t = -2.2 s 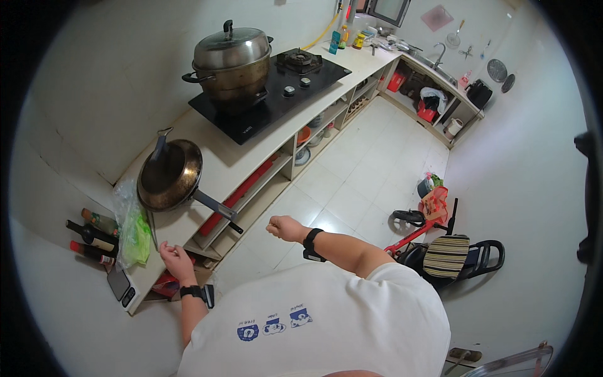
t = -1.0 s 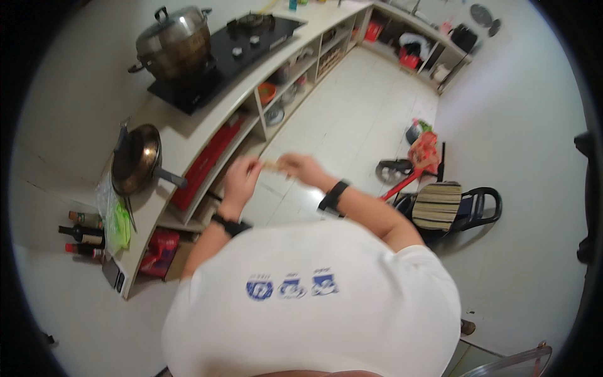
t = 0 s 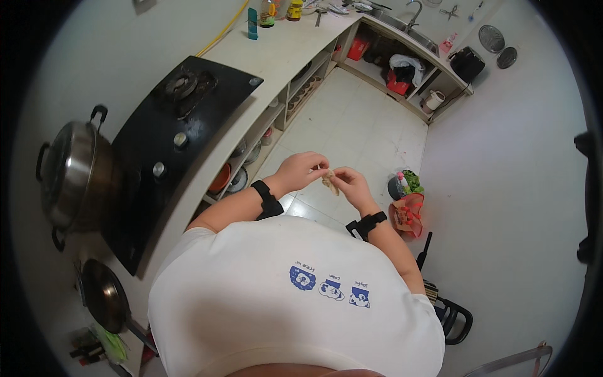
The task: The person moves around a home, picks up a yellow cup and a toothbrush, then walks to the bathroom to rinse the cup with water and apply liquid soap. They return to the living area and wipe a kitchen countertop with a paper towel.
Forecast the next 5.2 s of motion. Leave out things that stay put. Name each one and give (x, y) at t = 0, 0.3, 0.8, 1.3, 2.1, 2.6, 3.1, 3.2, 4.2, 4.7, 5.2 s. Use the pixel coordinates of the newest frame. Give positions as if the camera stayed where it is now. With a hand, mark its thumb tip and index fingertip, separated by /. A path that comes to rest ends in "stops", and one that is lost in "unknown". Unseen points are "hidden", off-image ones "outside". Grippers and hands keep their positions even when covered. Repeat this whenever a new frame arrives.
crumpled beige paper towel: (330, 181) (352, 141) (307, 80) (280, 72) (313, 36) (275, 64) (269, 44) (265, 48) (273, 85) (232, 69) (244, 70)
left hand: (324, 172)/(324, 166) (320, 126)/(319, 122) (293, 91)/(290, 91) (275, 74)/(273, 74) (289, 52)/(287, 52) (289, 54)/(286, 55) (290, 71)/(287, 72) (290, 72)/(286, 74) (279, 84)/(274, 85) (275, 88)/(272, 89) (271, 78)/(267, 78)
right hand: (331, 179)/(330, 176) (353, 139)/(353, 138) (314, 81)/(312, 80) (284, 73)/(282, 76) (313, 37)/(313, 40) (279, 62)/(279, 65) (271, 45)/(270, 47) (267, 47)/(266, 49) (273, 79)/(273, 82) (236, 67)/(234, 69) (248, 69)/(248, 71)

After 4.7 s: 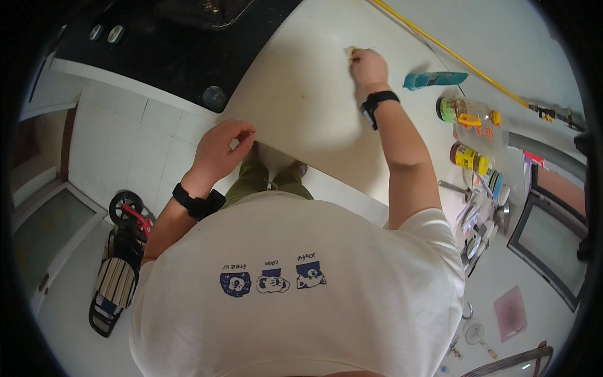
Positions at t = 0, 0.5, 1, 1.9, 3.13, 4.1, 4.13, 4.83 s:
crumpled beige paper towel: (351, 54) (344, 73) (360, 123) (429, 192) (421, 112) (327, 109) (326, 104) (324, 85)
left hand: (251, 137)/(252, 130) (262, 127)/(266, 120) (305, 134)/(307, 127) (392, 187)/(392, 180) (327, 202)/(325, 194) (248, 252)/(243, 245) (247, 247)/(241, 241) (249, 202)/(244, 195)
right hand: (355, 59)/(352, 58) (345, 80)/(343, 79) (360, 133)/(359, 131) (426, 194)/(423, 192) (420, 112)/(418, 113) (335, 115)/(333, 113) (334, 107)/(331, 105) (332, 81)/(329, 82)

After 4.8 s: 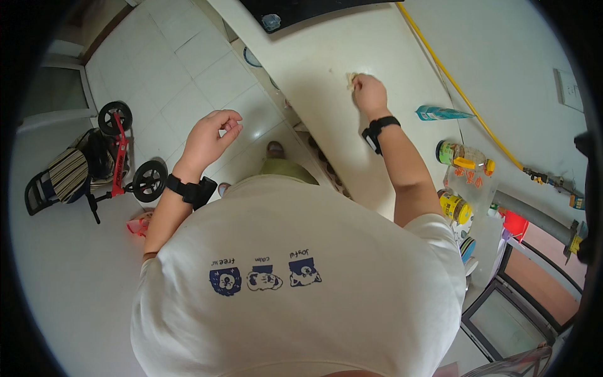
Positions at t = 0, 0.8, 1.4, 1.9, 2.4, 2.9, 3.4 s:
crumpled beige paper towel: (351, 81) (348, 74) (323, 79) (381, 85) (374, 65) (340, 50) (324, 54)
left hand: (239, 128)/(237, 120) (229, 144)/(228, 135) (229, 149)/(228, 140) (228, 146)/(227, 137) stops
right hand: (358, 81)/(356, 81) (353, 81)/(349, 80) (329, 86)/(327, 85) (381, 91)/(379, 89) (376, 70)/(373, 69) (345, 54)/(343, 54) (332, 61)/(329, 61)

